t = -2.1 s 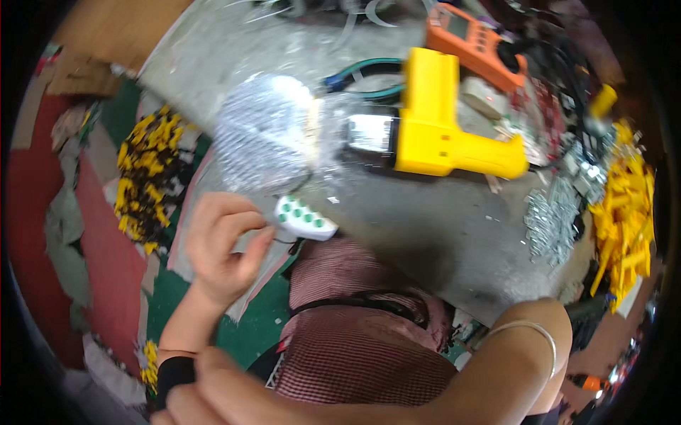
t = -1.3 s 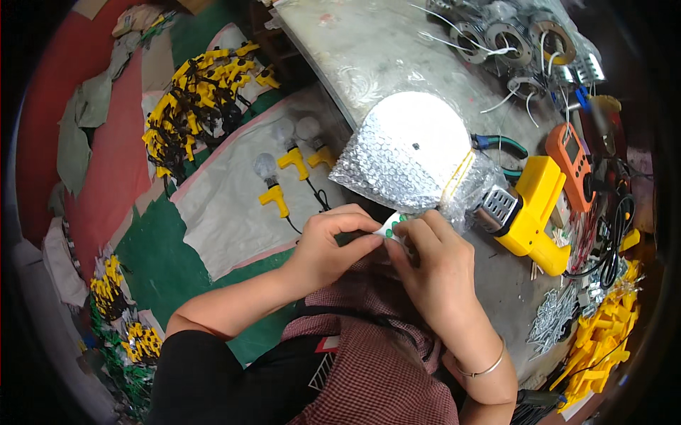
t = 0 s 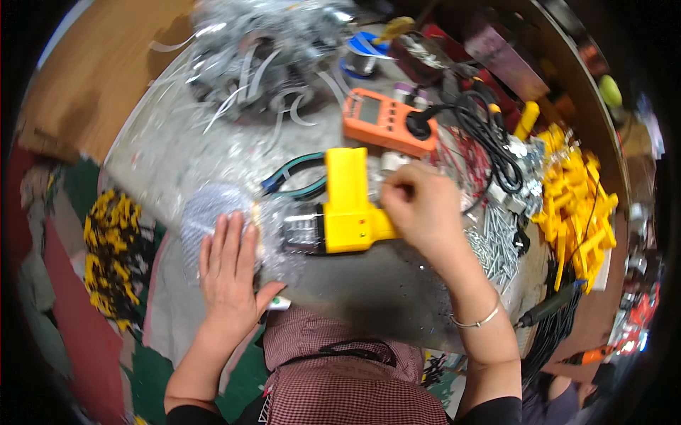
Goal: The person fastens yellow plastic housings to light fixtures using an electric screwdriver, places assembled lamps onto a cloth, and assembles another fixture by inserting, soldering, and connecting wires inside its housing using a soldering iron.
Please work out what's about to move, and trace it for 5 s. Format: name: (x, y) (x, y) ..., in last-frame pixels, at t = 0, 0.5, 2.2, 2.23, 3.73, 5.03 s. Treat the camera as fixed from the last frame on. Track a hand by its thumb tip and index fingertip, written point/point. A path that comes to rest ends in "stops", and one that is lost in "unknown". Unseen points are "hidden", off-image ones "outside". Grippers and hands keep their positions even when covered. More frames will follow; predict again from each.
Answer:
assembled lamp with yellow handle: (317, 228) (312, 228) (189, 282) (193, 285) hidden hidden
bubble-wrapped round light fixture: hidden hidden hidden hidden (392, 262) (376, 292)
left hand: (284, 286)/(247, 229) (280, 287)/(240, 226) (224, 301)/(222, 298) (232, 306)/(230, 303) (302, 335)/(318, 330) (415, 335)/(436, 287)
right hand: (391, 188)/(392, 188) (428, 116)/(429, 98) unknown

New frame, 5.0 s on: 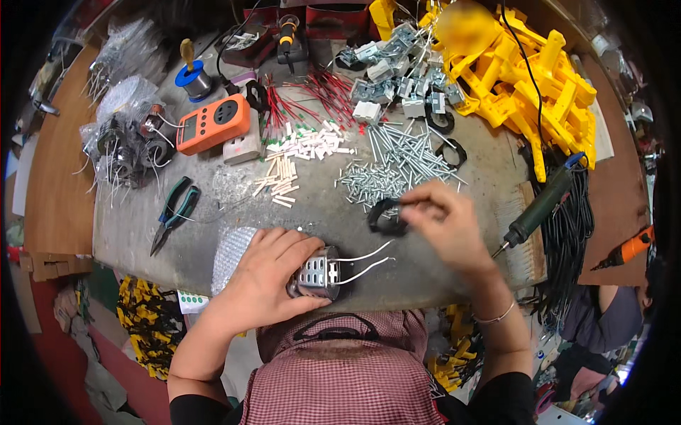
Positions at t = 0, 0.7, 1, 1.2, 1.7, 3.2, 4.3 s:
bubble-wrapped round light fixture: (266, 268) (271, 257) (257, 257) (259, 250) stops
black plastic ring: (388, 218) (362, 262) (354, 259) (348, 257) stops
dark green electric screwdriver: (541, 207) (541, 207) (541, 207) (541, 207) (527, 211) (547, 199) (547, 199)
left hand: (323, 302)/(317, 245) (355, 289)/(362, 222) (340, 285)/(349, 237) (311, 295)/(316, 259) (351, 284)/(374, 223) (516, 299)/(543, 229) (295, 299)/(300, 257)
right hand: (407, 212)/(411, 198) (362, 270)/(366, 249) (411, 231)/(417, 227) (463, 188)/(471, 173) (531, 159)/(531, 156) (420, 180)/(426, 169) (450, 202)/(454, 193)

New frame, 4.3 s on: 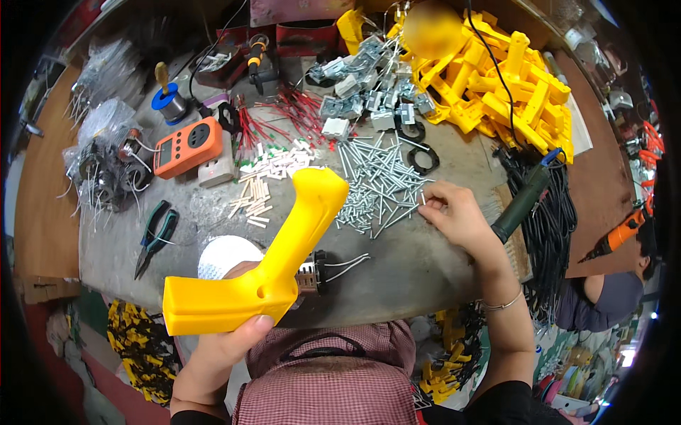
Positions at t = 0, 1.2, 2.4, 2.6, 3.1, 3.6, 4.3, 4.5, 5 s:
bubble-wrapped round light fixture: (243, 263) (243, 263) (243, 263) (243, 263) (248, 285) (236, 282) stops
yellow plastic housing: (266, 278) (306, 277) (285, 239) (323, 243) (360, 258) (354, 262) stops
dark green electric screwdriver: (524, 202) (524, 202) (524, 202) (524, 202) (524, 202) (524, 202) (481, 229) (470, 236) (463, 233)
left hand: (269, 318)/(273, 276) (316, 296)/(318, 254) (306, 270)/(298, 222) (344, 330)/(345, 250) (332, 310)/(322, 244) (333, 305)/(368, 272) (336, 303)/(364, 237) stops
right hand: (423, 210)/(426, 201) (393, 255)/(383, 244) (379, 254)/(367, 233) (389, 263)/(359, 225) (386, 285)/(371, 239) (475, 225)/(504, 191) (533, 207)/(500, 185) (524, 217)/(494, 200) (512, 215)/(481, 201)

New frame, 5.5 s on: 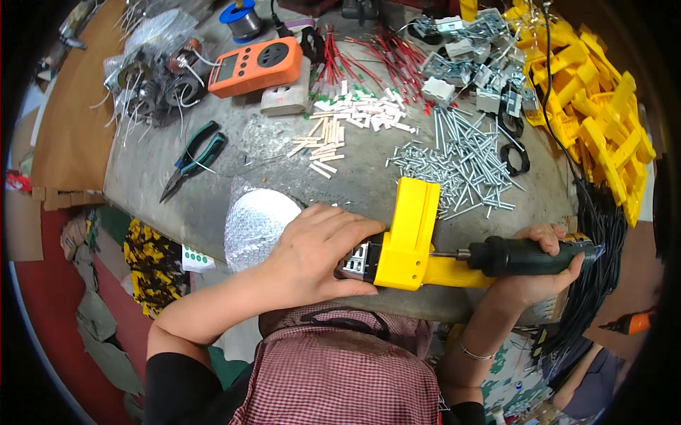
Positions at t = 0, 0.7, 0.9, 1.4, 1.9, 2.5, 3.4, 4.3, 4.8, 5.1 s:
bubble-wrapped round light fixture: (277, 236) (277, 226) (276, 229) (276, 234) (275, 232) (274, 230) (253, 238) (234, 220) (230, 226) (227, 220)
black plastic ring: (372, 261) (372, 264) (370, 263) (365, 253) (368, 253) (373, 257) (368, 276) (346, 239) (338, 245) hidden
yellow plastic housing: (415, 250) (413, 250) (411, 249) (409, 242) (413, 240) (415, 242) (428, 277) (378, 244) (378, 249) (372, 241)
dark green electric screwdriver: (524, 257) (531, 251) (526, 249) (530, 280) (523, 285) (525, 291) (585, 253) stops
indicator LED with red and black wires: hidden hidden hidden hidden hidden hidden hidden hidden (391, 78) (441, 195)
left hand: (370, 288)/(378, 224) (368, 295)/(376, 235) (366, 293)/(374, 233) (365, 275)/(373, 226) (359, 290)/(363, 216) (365, 295)/(367, 220) (319, 303)/(350, 235) (330, 267)/(343, 205) (325, 272)/(336, 212) (331, 282)/(332, 215)
right hand: (581, 255)/(562, 235) (583, 234)/(559, 218) (582, 229)/(557, 214) (587, 279)/(572, 257) (578, 286)/(563, 264) (579, 295)/(564, 269) (501, 333)/(528, 305) (436, 99)/(444, 93) (401, 102)/(404, 95) (413, 210)/(425, 201)

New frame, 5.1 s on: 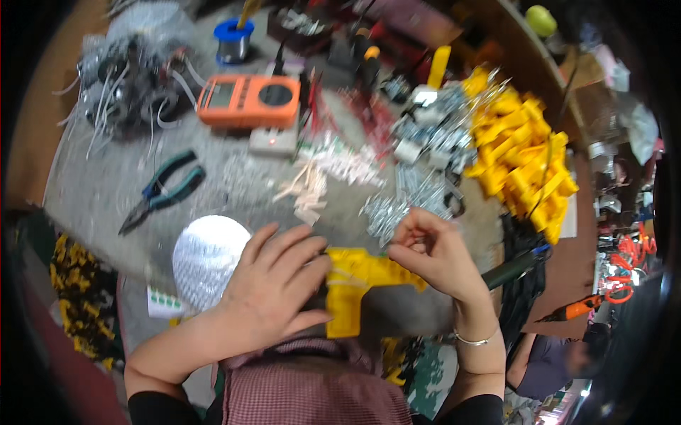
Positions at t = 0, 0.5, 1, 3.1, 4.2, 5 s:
bubble-wrapped round light fixture: (223, 266) (230, 267) (231, 267) (225, 295) (241, 262) (232, 271)
yellow plastic housing: (356, 278) (352, 284) (351, 305) (408, 311) (354, 297) (346, 302)
indicator LED with red and black wires: (410, 239) (400, 274) (349, 278) hidden (351, 286) (349, 288)
left hand: (318, 318)/(321, 258) (339, 301)/(345, 263) (344, 301)/(339, 256) (372, 319)/(385, 285) (358, 265)/(371, 239) (344, 273)/(342, 260)
right hand: (388, 251)/(395, 244) (377, 276)/(382, 267) (366, 270)/(367, 267) (414, 323)/(423, 302) (364, 288)/(370, 270) (364, 295)/(368, 286)

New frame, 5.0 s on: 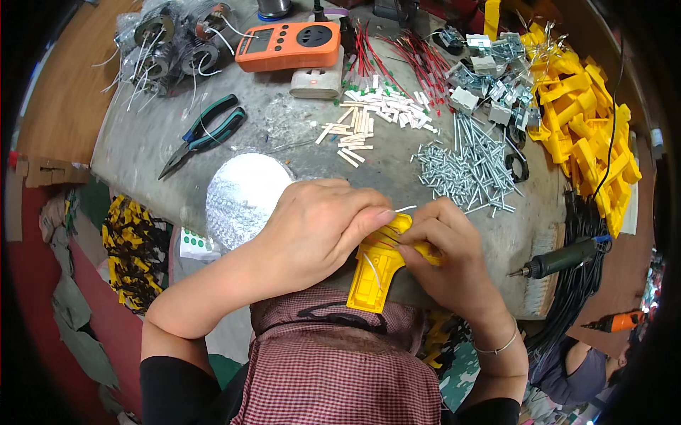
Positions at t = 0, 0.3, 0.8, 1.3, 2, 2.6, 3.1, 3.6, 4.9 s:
yellow plastic housing: (383, 255) (383, 268) (408, 257) (403, 250) (394, 256) (391, 259) (392, 258) (393, 257) (401, 252)
indicator LED with red and black wires: (389, 239) (392, 266) (421, 250) (408, 251) (408, 241) (404, 244) (406, 243) (405, 242) (409, 232)
left hand: (381, 217)/(383, 205) (393, 239)/(387, 236) (418, 242)/(426, 227) (390, 231)/(390, 222) (399, 222)/(397, 213) (388, 227)/(400, 213) (393, 226)/(400, 218) (394, 222)/(401, 212) (384, 236)/(396, 227)
right hand: (407, 252)/(412, 241) (404, 256)/(408, 242) (438, 242)/(443, 235) (436, 216)/(440, 209) (428, 225)/(427, 214) (416, 234)/(410, 230) (414, 226)/(418, 229) (418, 218)/(430, 212) (388, 269)/(389, 263)

